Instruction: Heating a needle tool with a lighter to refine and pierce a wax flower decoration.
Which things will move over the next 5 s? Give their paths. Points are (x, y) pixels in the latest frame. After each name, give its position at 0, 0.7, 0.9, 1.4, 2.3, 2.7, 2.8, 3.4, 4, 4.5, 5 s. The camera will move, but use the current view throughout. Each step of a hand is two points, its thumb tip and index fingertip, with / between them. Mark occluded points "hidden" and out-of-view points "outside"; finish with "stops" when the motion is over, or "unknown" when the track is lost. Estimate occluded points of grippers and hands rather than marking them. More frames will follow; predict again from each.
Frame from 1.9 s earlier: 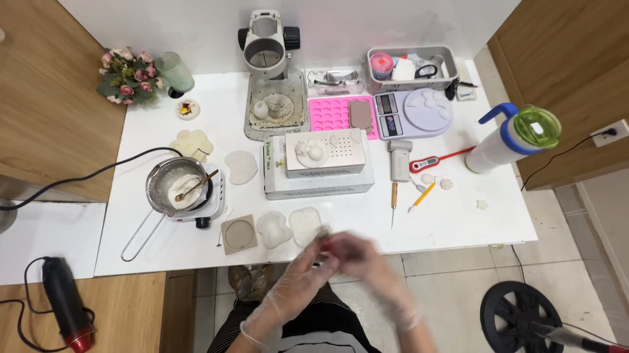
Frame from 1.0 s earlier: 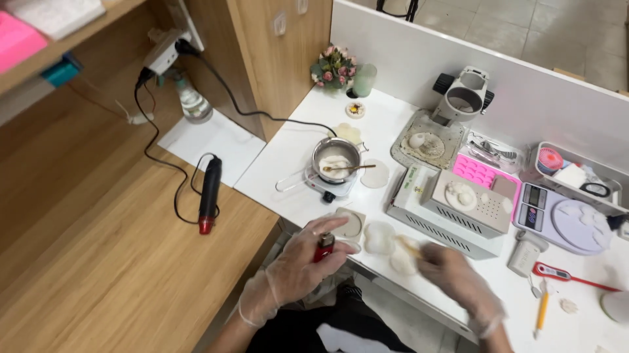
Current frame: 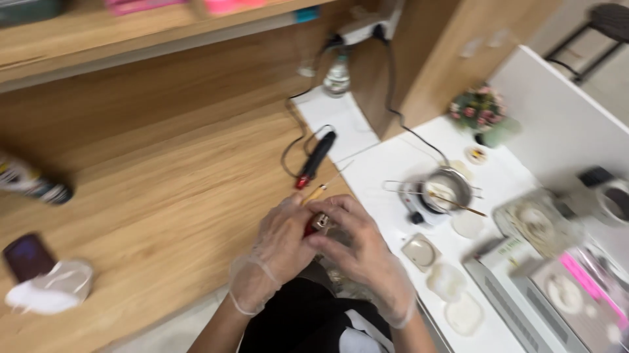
red lighter: (316, 225) (325, 207) (328, 212) (319, 216) (282, 248) (279, 249) (279, 248) (282, 249) stops
wooden-handled needle tool: (320, 189) (248, 215) (261, 220) (266, 226) (227, 271) (221, 267) (222, 267) (225, 264) stops
left hand: (320, 224)/(317, 210) (241, 236)/(243, 213) (250, 237)/(252, 217) (252, 242)/(256, 222) (212, 291)/(221, 263) (207, 286)/(212, 264) (211, 283)/(211, 265) (216, 280)/(218, 258) stops
right hand: (311, 240)/(309, 207) (330, 176)/(317, 209) (329, 175)/(328, 219) (317, 190)/(322, 225) (273, 229)/(286, 258) (274, 230)/(287, 260) (272, 232)/(287, 259) (276, 230)/(283, 259) (276, 228)/(286, 258) stops

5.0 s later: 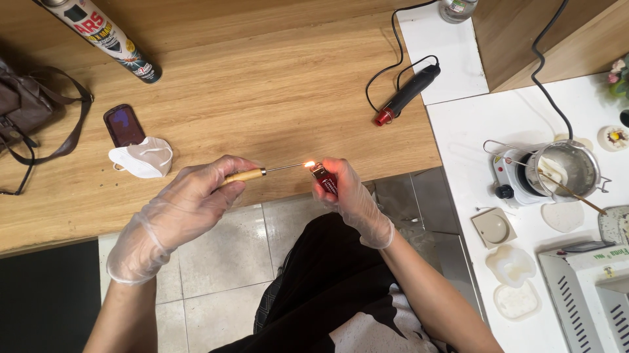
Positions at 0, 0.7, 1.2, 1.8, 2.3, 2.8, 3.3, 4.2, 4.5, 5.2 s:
red lighter: (324, 177) (323, 178) (323, 179) (326, 178) (352, 162) outside outside stops
wooden-handled needle tool: (260, 172) (261, 172) (263, 171) (263, 170) (254, 161) (425, 204) (530, 337) outside outside outside
small white wax flower: hidden hidden hidden hidden hidden hidden outside hidden hidden (627, 298)
left hand: (246, 186)/(255, 169) (247, 186)/(257, 171) (248, 184)/(257, 169) (249, 184)/(259, 170) (239, 175)/(251, 163) (418, 209)/(421, 219) (508, 348)/(525, 325) (598, 326)/outside (601, 339)/(627, 349) (595, 305)/outside
right hand: (326, 159)/(327, 194) (325, 160)/(324, 193) (325, 161)/(324, 191) (331, 160)/(326, 194) (361, 146)/(348, 173) (473, 347)/outside outside outside outside outside

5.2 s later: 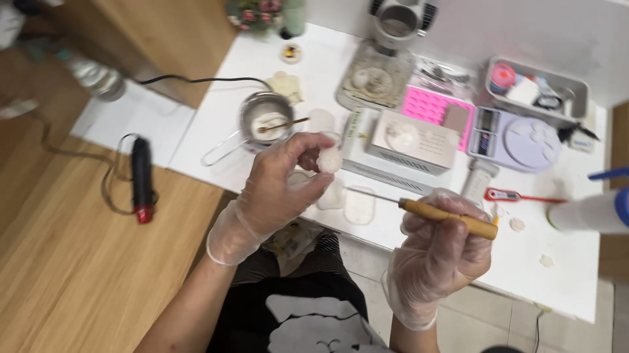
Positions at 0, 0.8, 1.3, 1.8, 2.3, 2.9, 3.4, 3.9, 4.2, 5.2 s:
wooden-handled needle tool: (423, 210) (298, 207) (293, 212) (406, 219) (432, 167) (443, 144) stops
small white wax flower: (329, 160) (225, 185) (237, 190) (241, 183) (299, 189) (332, 167) (325, 193) (334, 192) (334, 175) (371, 163)
left hand: (329, 180)/(331, 144) (244, 188)/(223, 161) (250, 198)/(240, 170) (262, 192)/(245, 166) (300, 203)/(295, 174) (332, 184)/(330, 160) (323, 206)/(320, 183) (329, 208)/(329, 184) (331, 188)/(327, 170) (367, 164)/(369, 158)
right hand: (465, 222)/(448, 210) (309, 220)/(321, 201) (298, 220)/(304, 208) (413, 222)/(417, 202) (470, 186)/(473, 173) (479, 133)/(487, 121) (472, 88)/(470, 85) (463, 100)/(468, 97) (489, 62)/(488, 62) (452, 232)/(449, 229)

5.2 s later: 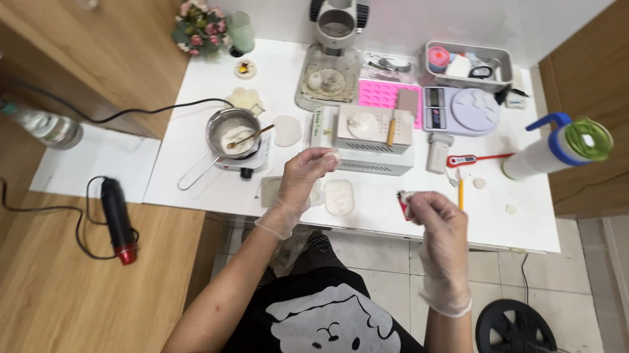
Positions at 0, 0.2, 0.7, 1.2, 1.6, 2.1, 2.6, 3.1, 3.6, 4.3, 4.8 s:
small white wax flower: (333, 157) (356, 149) (354, 134) (373, 134) stops
thin white candle wick: (409, 196) (405, 192) (418, 188) (418, 187) (399, 193) (346, 207) (298, 176) (298, 184) (298, 171) (372, 130) (407, 131)
black-handled scissors: (479, 73) (479, 73) (479, 73) (479, 73) (479, 73) (479, 73) (479, 73) (479, 73) (479, 73) (479, 73) (496, 72)
left hand: (330, 159)/(332, 154) (356, 158)/(355, 141) (361, 145)/(355, 131) (364, 147)/(361, 117) (397, 206)/(401, 212) (345, 206)/(346, 204) (300, 186)/(300, 183) (297, 196)/(297, 184) (291, 178)/(300, 174) (368, 135)/(371, 134) (412, 137)/(408, 138)
right hand: (416, 200)/(413, 198) (409, 200)/(406, 192) (420, 195)/(418, 193) (419, 194)/(419, 190) (410, 195)/(408, 191) (469, 190)/(471, 184) (442, 183)/(444, 178) (442, 192)/(443, 185) (482, 171)/(485, 165) (467, 97)/(459, 93) (488, 89)/(492, 82)

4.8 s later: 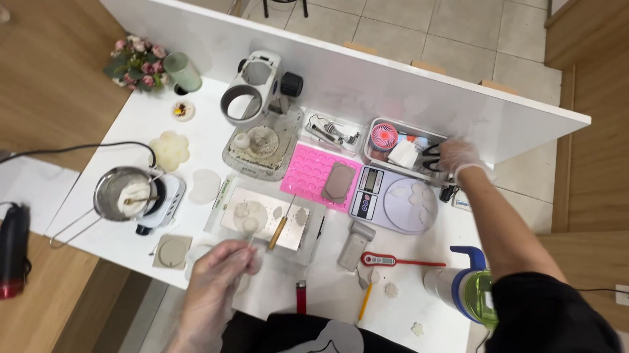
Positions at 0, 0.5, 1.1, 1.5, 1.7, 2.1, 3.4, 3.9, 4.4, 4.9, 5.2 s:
thin white candle wick: (250, 242) (299, 238) (311, 279) (321, 272) (321, 271) (320, 271) (311, 280) (317, 277) stops
black-handled scissors: (429, 157) (427, 226) (273, 336) (297, 341) (305, 335) (308, 331) (289, 352) (287, 346) (292, 338) (291, 333) (288, 333)
left hand: (245, 254)/(252, 248) (292, 240)/(296, 240) (305, 283)/(305, 286) (314, 280)/(318, 277) (317, 274)/(319, 275) (315, 274)/(318, 272) (304, 283)/(312, 281) (312, 277)/(308, 281) (313, 272)/(308, 274) (311, 275)/(313, 275) (311, 274)/(318, 273)
right hand: (440, 160)/(448, 151) (457, 253)/(481, 237) outside/(294, 350) outside/(319, 352) outside/(327, 350) (315, 351)/(327, 350) outside outside outside outside outside

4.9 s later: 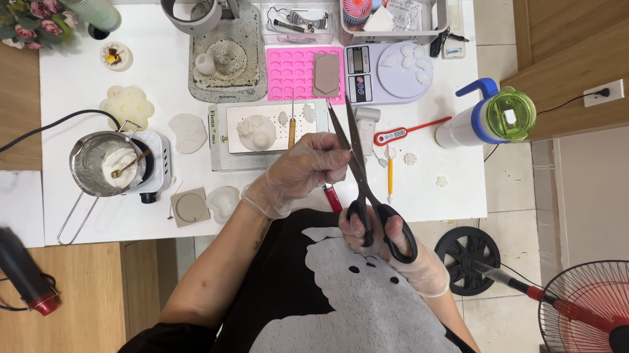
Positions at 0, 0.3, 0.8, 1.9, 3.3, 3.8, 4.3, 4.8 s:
thin white candle wick: (351, 152) (351, 151) (352, 157) (360, 123) (368, 159) (358, 156) (357, 147) (384, 147)
black-handled scissors: (365, 189) (364, 187) (371, 187) (377, 167) (365, 188) stops
left hand: (345, 156)/(348, 156) (346, 154)/(351, 153) (347, 159)/(350, 164) (353, 129)/(353, 138) (356, 154)/(366, 161) (349, 158)/(360, 164) (356, 152)/(367, 153) (373, 155)/(382, 159)
right hand: (408, 220)/(364, 234) (410, 216)/(360, 231) (420, 213)/(375, 235) (431, 206)/(362, 215) (616, 260)/(553, 269) unknown

